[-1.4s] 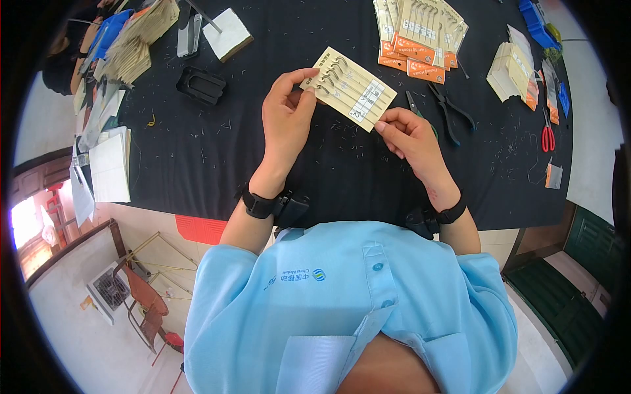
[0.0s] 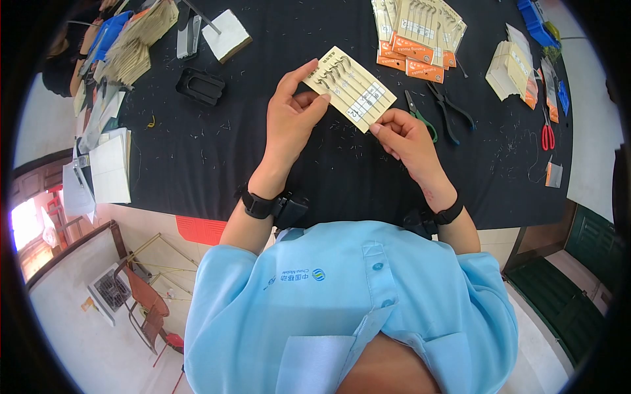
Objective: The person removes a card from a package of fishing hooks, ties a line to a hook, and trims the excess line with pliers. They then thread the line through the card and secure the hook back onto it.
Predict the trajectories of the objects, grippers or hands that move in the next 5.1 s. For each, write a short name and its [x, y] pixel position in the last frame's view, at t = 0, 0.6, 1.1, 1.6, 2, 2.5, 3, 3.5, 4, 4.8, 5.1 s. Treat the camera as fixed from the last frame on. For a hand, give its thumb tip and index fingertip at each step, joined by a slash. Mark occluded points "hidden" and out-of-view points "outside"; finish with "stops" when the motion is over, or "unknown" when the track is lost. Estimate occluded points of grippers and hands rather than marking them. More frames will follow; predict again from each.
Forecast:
cream card of fishing hooks: [350, 89] [353, 84] [353, 79] [347, 75] [350, 79] [352, 81] [350, 80] [358, 84] [363, 90] [379, 103] [383, 110]
left hand: [327, 97]/[318, 64] [327, 93]/[316, 71] [357, 117]/[352, 105] [353, 114]/[350, 100] [354, 115]/[349, 100] [354, 115]/[349, 99] [352, 113]/[349, 97] [354, 116]/[354, 100] [360, 129]/[358, 110] [369, 146]/[369, 125] [366, 153]/[367, 129]
right hand: [374, 128]/[372, 127] [371, 126]/[370, 124] [373, 119]/[371, 120] [370, 122]/[367, 122] [370, 124]/[367, 123] [369, 127]/[367, 126] [370, 124]/[368, 123] [372, 123]/[369, 119] [375, 123]/[371, 112] [406, 101]/[402, 97] [420, 103]/[416, 97]

